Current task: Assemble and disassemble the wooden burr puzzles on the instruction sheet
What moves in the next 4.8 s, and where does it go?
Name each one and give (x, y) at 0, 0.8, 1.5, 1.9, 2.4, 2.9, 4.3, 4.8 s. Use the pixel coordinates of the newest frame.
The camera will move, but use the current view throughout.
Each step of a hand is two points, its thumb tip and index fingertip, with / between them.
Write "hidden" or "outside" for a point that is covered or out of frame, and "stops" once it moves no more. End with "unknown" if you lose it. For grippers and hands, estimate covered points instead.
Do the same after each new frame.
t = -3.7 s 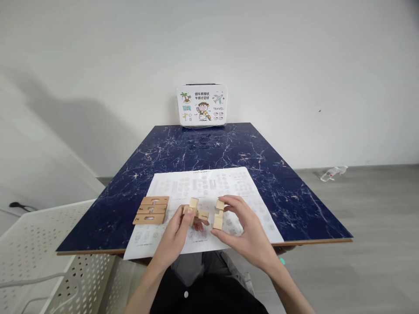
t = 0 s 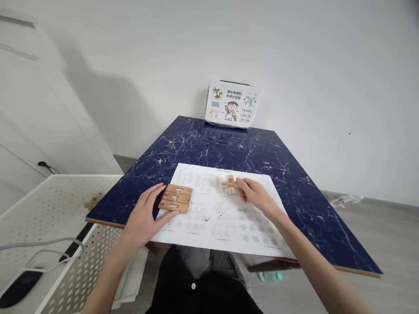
pale wooden block burr puzzle: (230, 184) (272, 176) stops
flat slotted wooden slat: (176, 199) (176, 197) (190, 199) (229, 208) (231, 208) (230, 210) (230, 210) (246, 211)
flat slotted wooden slat: (174, 207) (173, 204) (190, 207) (231, 216) (233, 218) (235, 226) (257, 200) (259, 198)
flat notched wooden slat: (179, 190) (179, 189) (192, 190) (227, 198) (227, 198) (223, 196) (219, 192) (219, 192)
left hand: (175, 209)/(165, 186) (175, 208)/(167, 185) (197, 212)/(192, 186) (239, 223)/(228, 192) (227, 201)/(223, 205) (217, 198)/(218, 207) (228, 215)/(220, 216) (242, 215)/(232, 228)
right hand: (236, 177)/(242, 194) (292, 191)/(296, 207) (262, 224)/(263, 238) (263, 222)/(264, 235) (247, 222)/(245, 224) (234, 231)/(240, 226) (263, 199)/(244, 201) (266, 199)/(244, 199)

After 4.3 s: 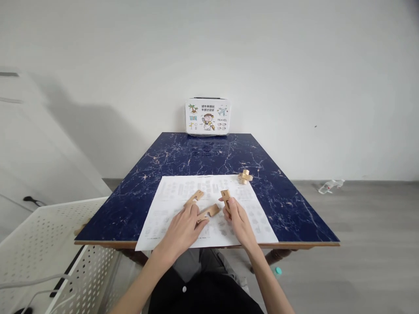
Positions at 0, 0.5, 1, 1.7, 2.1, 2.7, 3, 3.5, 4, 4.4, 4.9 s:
flat slotted wooden slat: (209, 213) (219, 211) (216, 211) (215, 211) (210, 209) (212, 207) (211, 206) (207, 208) (187, 198) (185, 197) (188, 197)
flat slotted wooden slat: (227, 200) (228, 198) (225, 199) (224, 201) (219, 200) (212, 204) (211, 204) (206, 205) (187, 197) stops
flat notched wooden slat: (194, 198) (194, 198) (194, 198) (194, 198) (194, 198) (194, 198) (194, 198) (194, 198) (194, 198) (200, 200) (221, 199)
left hand: (206, 218)/(200, 220) (213, 215)/(208, 228) (213, 214)/(208, 226) (213, 214)/(208, 226) (209, 212)/(206, 224) (208, 211)/(206, 224) (210, 212)/(206, 225) (211, 212)/(206, 227) (189, 201)/(194, 208) (185, 200)/(191, 208) (187, 200)/(194, 205)
right hand: (231, 198)/(219, 203) (233, 198)/(219, 201) (232, 200)/(220, 193) (228, 203)/(220, 192) (218, 208)/(216, 190) (215, 215)/(208, 197) (216, 214)/(208, 198) (215, 215)/(205, 202) (207, 206)/(197, 192) (202, 207)/(204, 203) (221, 194)/(220, 199)

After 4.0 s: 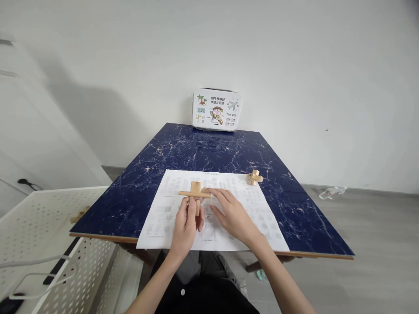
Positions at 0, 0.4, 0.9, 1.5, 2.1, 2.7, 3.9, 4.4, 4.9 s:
flat slotted wooden slat: (195, 195) (192, 194) (195, 194) (198, 195) (196, 195) (206, 199) (237, 194) (259, 186) (259, 186)
flat notched wooden slat: (204, 194) (207, 198) (234, 200) (208, 197) (205, 196) (207, 196) hidden hidden hidden
left hand: (197, 199)/(201, 207) (193, 197)/(199, 206) (195, 197)/(201, 203) (199, 197)/(197, 214) (196, 197)/(191, 215) (204, 204)/(203, 217) (201, 198)/(197, 208) (202, 198)/(199, 205) (189, 202)/(190, 209)
right hand: (214, 205)/(205, 190) (208, 205)/(210, 201) (233, 194)/(230, 199) (211, 197)/(203, 195) (216, 198)/(209, 191) (214, 199)/(211, 204) (247, 199)/(243, 210) (255, 201)/(253, 207) (253, 206)/(250, 213)

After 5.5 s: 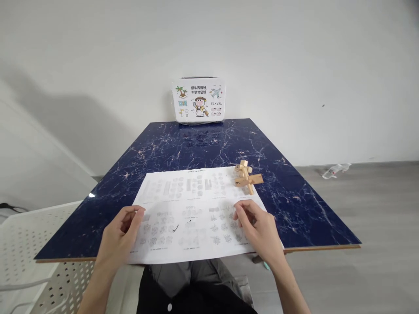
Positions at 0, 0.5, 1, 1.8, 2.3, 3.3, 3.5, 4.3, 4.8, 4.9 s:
pale wooden block burr puzzle: (244, 168) (244, 168) (244, 168) (241, 167) (240, 155) (205, 223) (206, 224) (201, 229) (196, 235) (195, 236)
left hand: (145, 212)/(143, 215) (148, 209)/(144, 210) (148, 210)/(145, 212) (146, 212)/(144, 214) (148, 214)/(144, 215) (211, 238)/(206, 209) (212, 241)/(207, 213) (204, 245)/(205, 216) (196, 245)/(203, 222) (195, 243)/(203, 224)
right hand: (237, 208)/(236, 215) (242, 206)/(239, 214) (241, 205)/(239, 214) (246, 168)/(246, 166) (251, 159)/(246, 158) (216, 224)/(212, 221) (216, 225)/(213, 222) (215, 231)/(203, 225) (209, 236)/(195, 228) (206, 242)/(194, 228)

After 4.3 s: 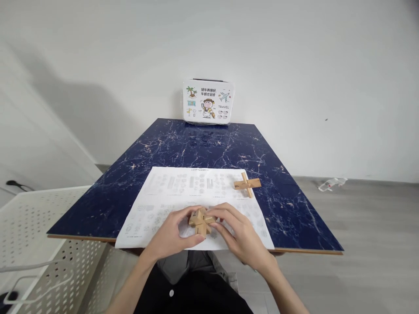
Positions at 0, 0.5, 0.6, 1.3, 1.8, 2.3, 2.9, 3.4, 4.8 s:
pale wooden block burr puzzle: (201, 222) (196, 226) (195, 226) (193, 223) (194, 213) (199, 221) (207, 217) (208, 214) (213, 208)
pale notched wooden block: hidden hidden hidden (212, 230) (221, 210) (225, 208) (225, 208) (218, 211) hidden
pale notched wooden block: hidden hidden hidden (192, 221) (193, 210) (200, 219) (240, 220) (226, 211) hidden
left hand: (203, 235)/(205, 210) (197, 233)/(203, 215) (197, 231)/(203, 216) (195, 228)/(201, 220) (201, 230)/(197, 206) (205, 238)/(204, 211) (211, 228)/(207, 207) (212, 227)/(208, 203) (222, 226)/(215, 204)
right hand: (215, 223)/(204, 217) (210, 226)/(198, 218) (207, 231)/(198, 218) (214, 239)/(208, 210) (218, 217)/(222, 196) (208, 223)/(205, 221) (246, 208)/(245, 213) (228, 210)/(225, 201) (226, 216)/(226, 201)

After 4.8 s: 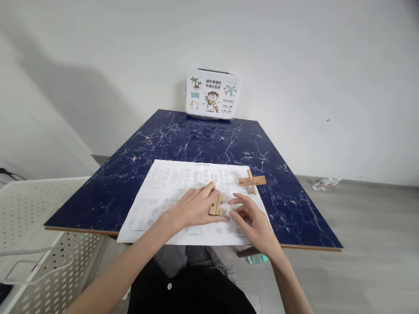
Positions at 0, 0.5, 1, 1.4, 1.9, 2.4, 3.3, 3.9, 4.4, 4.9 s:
pale wooden block burr puzzle: (217, 204) (156, 168) (151, 169) stops
left hand: (227, 222)/(220, 200) (170, 171)/(156, 164) (159, 181)/(139, 161) (142, 240)/(142, 252) (146, 216)/(141, 225) (141, 203)/(139, 206) (136, 202)/(136, 204) (133, 201)/(133, 204) stops
right hand: (233, 213)/(232, 198) (232, 212)/(229, 204) (233, 212)/(229, 205) (234, 215)/(229, 215) (231, 213)/(227, 215) (232, 214)/(229, 215) (231, 209)/(228, 213) stops

